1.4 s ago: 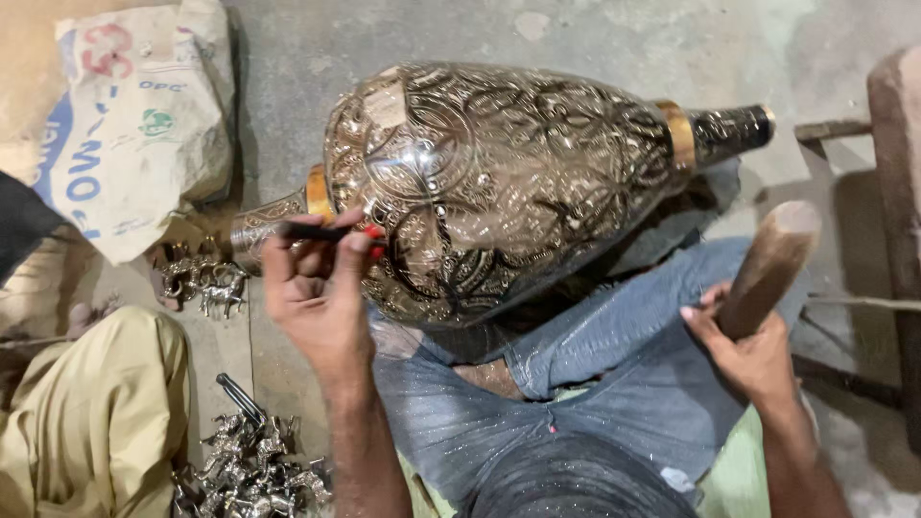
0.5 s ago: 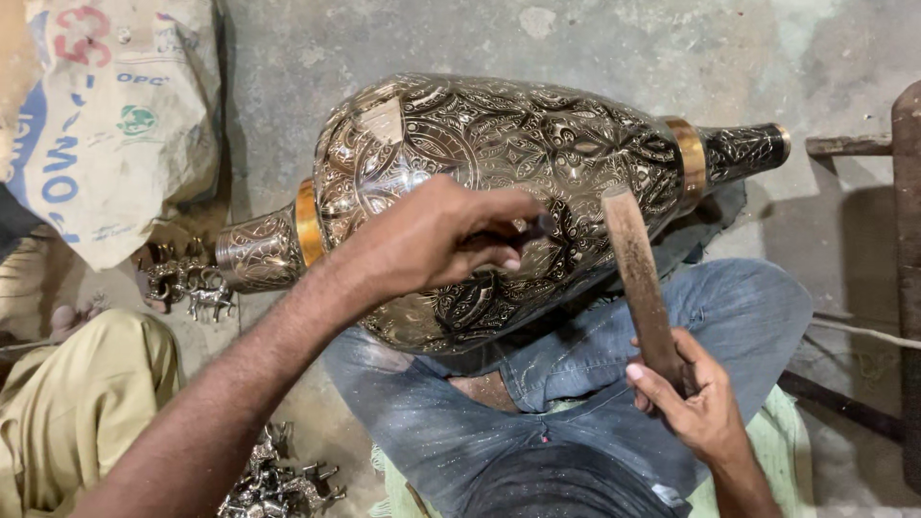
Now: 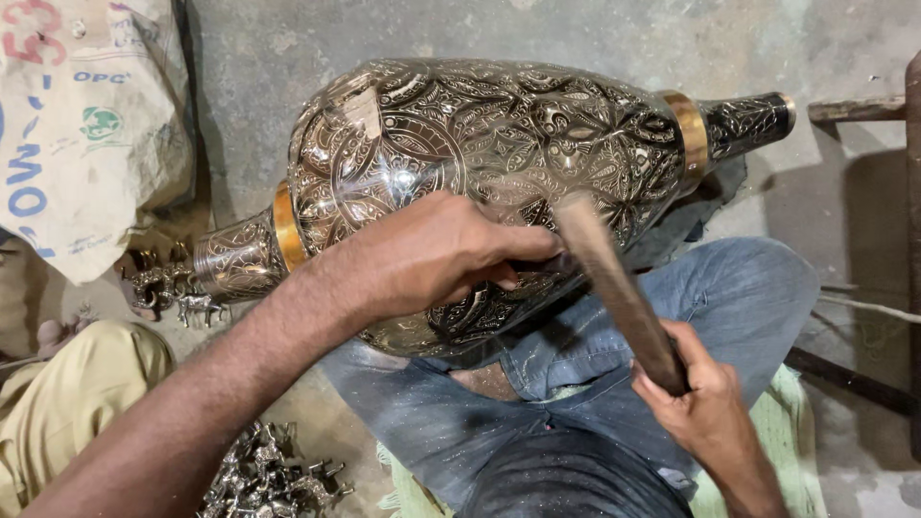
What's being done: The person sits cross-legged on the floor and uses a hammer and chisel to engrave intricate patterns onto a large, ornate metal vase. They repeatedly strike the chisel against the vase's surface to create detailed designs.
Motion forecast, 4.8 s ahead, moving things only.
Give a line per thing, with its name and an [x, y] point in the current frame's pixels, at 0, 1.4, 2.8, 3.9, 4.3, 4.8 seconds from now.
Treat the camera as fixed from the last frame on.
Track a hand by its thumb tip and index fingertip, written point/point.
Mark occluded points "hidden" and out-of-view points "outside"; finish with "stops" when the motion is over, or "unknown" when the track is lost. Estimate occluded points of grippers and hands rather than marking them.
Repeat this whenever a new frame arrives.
flat wooden mallet stick: [620, 294] [741, 271] [572, 275] [693, 246] [742, 257] [810, 260]
small dark metal chisel: [553, 259] [538, 252] hidden [527, 250] stops
left hand: [510, 259]/[552, 246] [488, 261]/[527, 248] [491, 265]/[513, 254] [491, 260]/[521, 252] stops
right hand: [633, 372]/[647, 330] [630, 350]/[658, 334] [609, 348]/[617, 341] [605, 341]/[619, 338] [607, 324]/[630, 320] [611, 333]/[625, 332]

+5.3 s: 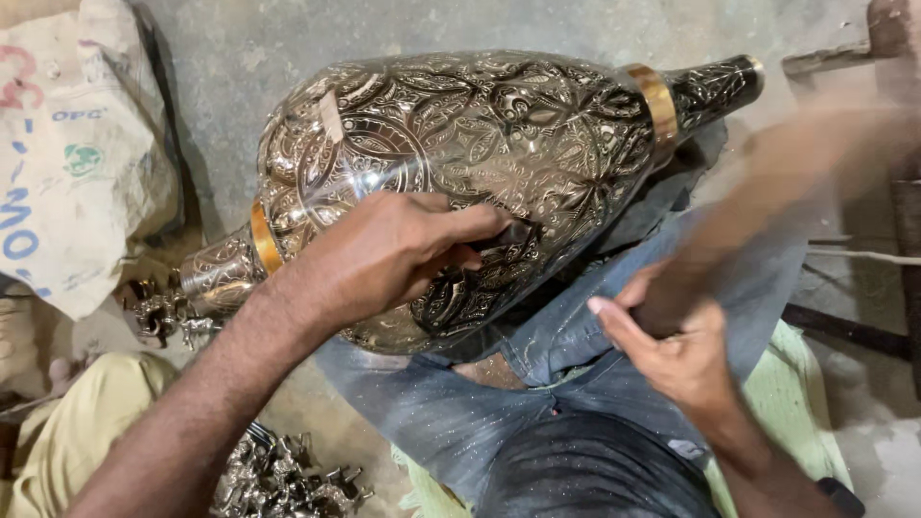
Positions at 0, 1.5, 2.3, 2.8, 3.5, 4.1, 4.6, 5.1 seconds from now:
flat wooden mallet stick: [755, 216] [599, 223] [579, 229] [621, 196] [775, 168] [609, 197] [790, 158] [601, 199]
small dark metal chisel: [509, 235] [497, 225] [491, 228] [487, 230] [492, 231] [492, 234] [494, 230] [495, 228]
left hand: [478, 255]/[495, 238] [467, 237]/[500, 219] [469, 253]/[485, 233] [467, 253]/[479, 234] [469, 254]/[480, 234] [458, 261]/[483, 235] [466, 254]/[486, 231] [460, 249]/[487, 230]
right hand: [605, 314]/[628, 310] [622, 303]/[640, 264] [640, 308]/[647, 286] [613, 287]/[625, 270] [624, 294]/[636, 290] [623, 290]/[633, 271] [631, 283]/[645, 281] [618, 296]/[631, 276]

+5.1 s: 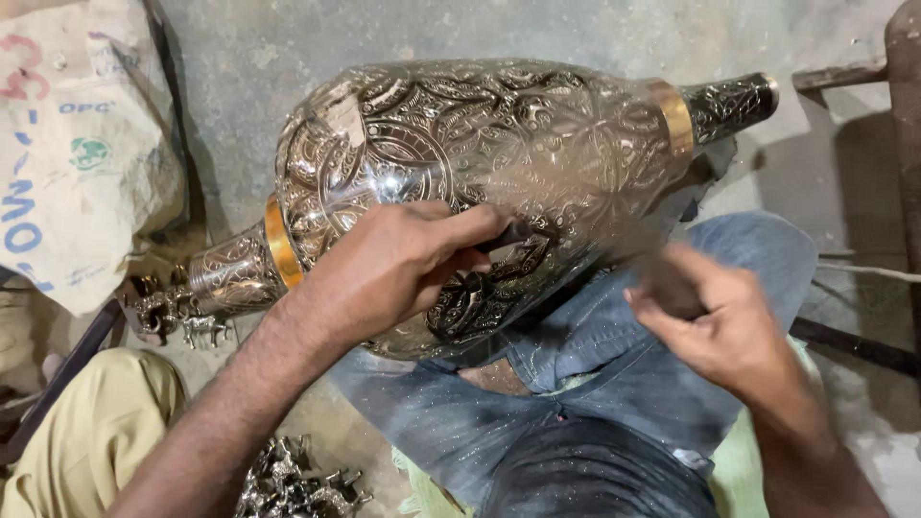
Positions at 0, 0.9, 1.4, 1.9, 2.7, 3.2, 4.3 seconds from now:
flat wooden mallet stick: [612, 209] [660, 206] [588, 240] [627, 217] [690, 182] [631, 190] [582, 216]
small dark metal chisel: [508, 235] [508, 235] [497, 243] [510, 237] [524, 220] [519, 218] [496, 231]
left hand: [471, 255]/[499, 236] [468, 259]/[504, 236] [465, 251]/[502, 237] [480, 255]/[510, 239] [482, 237]/[524, 214] [482, 235]/[509, 221] [476, 244]/[502, 219]
right hand: [626, 306]/[640, 286] [628, 309]/[643, 284] [634, 308]/[645, 285] [645, 300]/[662, 289] [639, 274]/[653, 254] [645, 272]/[655, 246] [632, 277]/[642, 263]

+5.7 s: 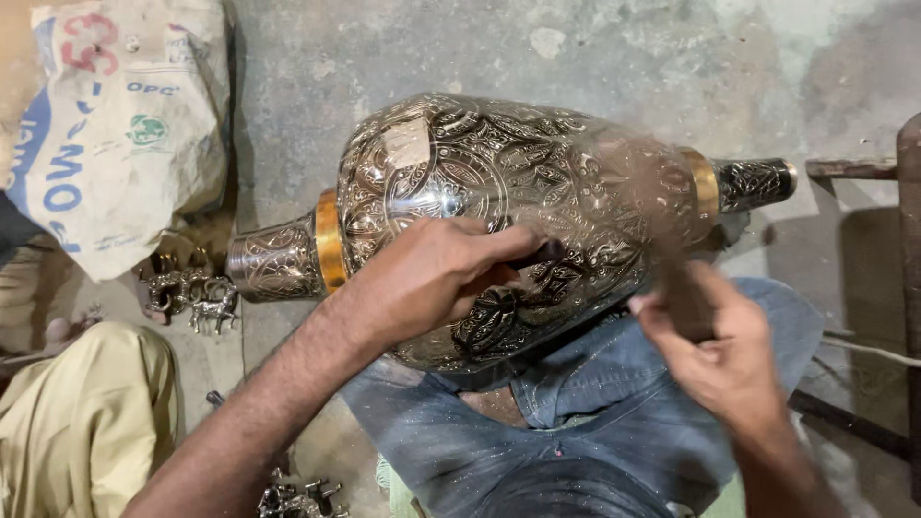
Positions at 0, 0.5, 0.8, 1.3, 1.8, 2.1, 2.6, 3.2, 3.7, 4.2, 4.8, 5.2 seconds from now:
flat wooden mallet stick: [665, 233] [771, 214] [708, 243] [601, 250] [605, 254] [623, 244] [615, 247] [665, 220] [783, 183] [614, 243] [759, 193] [615, 223]
small dark metal chisel: [541, 252] [539, 252] [539, 255] [526, 255] [518, 251] [488, 215] [528, 241] stops
left hand: [511, 275]/[537, 251] [508, 271]/[526, 252] [500, 266]/[537, 248] [501, 268]/[531, 250] [497, 262]/[524, 240] [485, 235]/[502, 203] [506, 261]/[524, 234] [512, 273]/[521, 245] [504, 266]/[519, 235] stops
right hand: [643, 309]/[657, 297] [644, 307]/[658, 294] [637, 315]/[647, 303] [636, 311]/[649, 295] [647, 317]/[658, 302] [644, 333]/[661, 278] [669, 322]/[673, 303] [653, 301]/[661, 284] [663, 298]/[677, 285] [646, 316]/[655, 298] [649, 298]/[662, 292] [648, 297]/[657, 289]

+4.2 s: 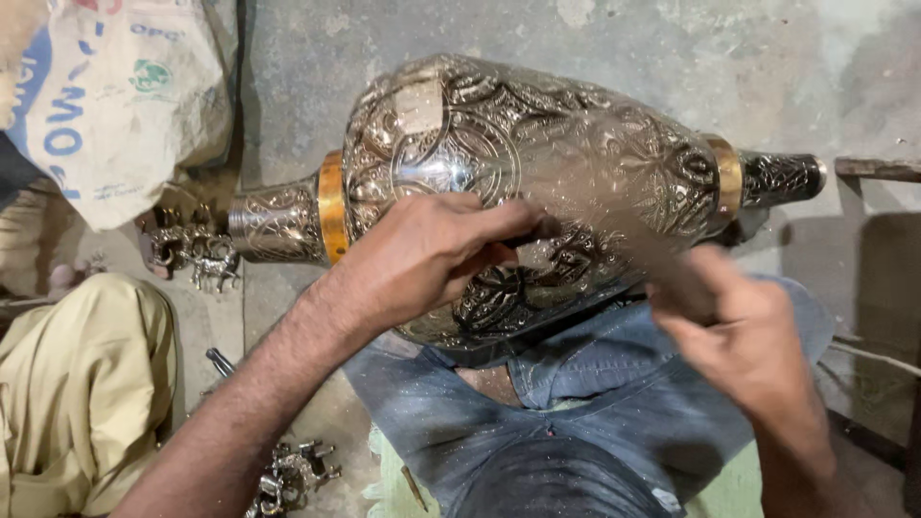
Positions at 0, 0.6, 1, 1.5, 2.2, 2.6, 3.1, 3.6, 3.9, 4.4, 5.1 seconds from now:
flat wooden mallet stick: [626, 230] [786, 187] [630, 209] [709, 208] [756, 194] [626, 225] [617, 225] [622, 236] [638, 256] [740, 232] [440, 282]
small dark metal chisel: [535, 230] [535, 226] [535, 225] [540, 227] [539, 229] [538, 230] [529, 231] [542, 233] [512, 210] [434, 236] hidden
left hand: [508, 251]/[534, 225] [511, 248]/[531, 223] [508, 244]/[534, 218] [505, 238]/[541, 221] [504, 243]/[536, 222] [504, 246]/[540, 222] [502, 232]/[534, 222] [505, 245]/[538, 223] [490, 219]/[526, 203] [458, 238]/[433, 213] [432, 285]/[432, 274]
right hand: [652, 307]/[663, 289] [658, 289]/[671, 284] [656, 288]/[666, 280] [651, 292]/[663, 278] [655, 284]/[671, 275] [661, 285]/[674, 274] [662, 287]/[673, 267] [643, 293]/[658, 291] [664, 319]/[678, 304] [721, 337]/[739, 303] [690, 268]/[623, 201]

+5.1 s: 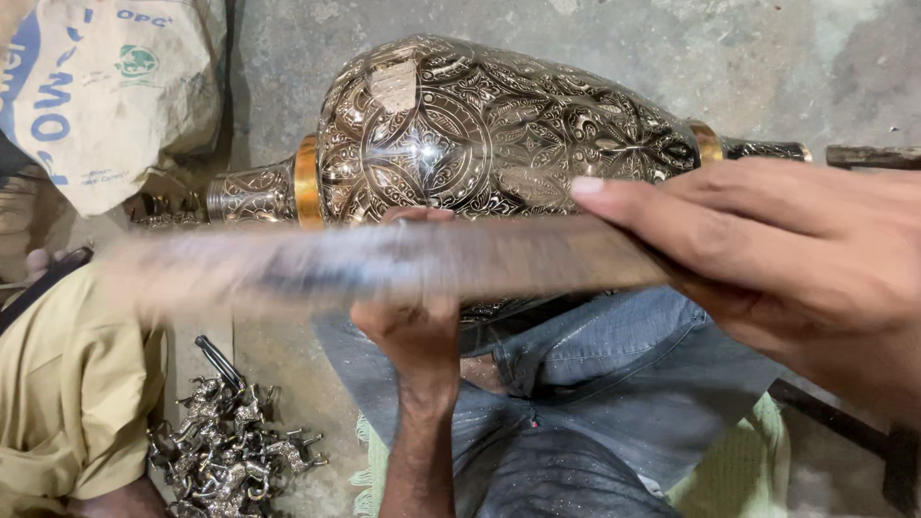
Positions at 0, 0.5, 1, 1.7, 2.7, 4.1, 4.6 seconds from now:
flat wooden mallet stick: [410, 263] [446, 263] [420, 152] [473, 253] [467, 251] [425, 291] [424, 241]
left hand: [418, 273]/[417, 262] [439, 258]/[423, 247] [433, 256]/[408, 230] [431, 262]/[428, 261] [451, 262]/[434, 235] [436, 274]/[435, 264] [428, 281]/[419, 290]
right hand: [662, 251]/[591, 180] [686, 265]/[587, 201] [706, 235]/[651, 154] [695, 263]/[629, 183] [668, 271]/[622, 194] [717, 297]/[675, 237] [676, 260]/[638, 218]

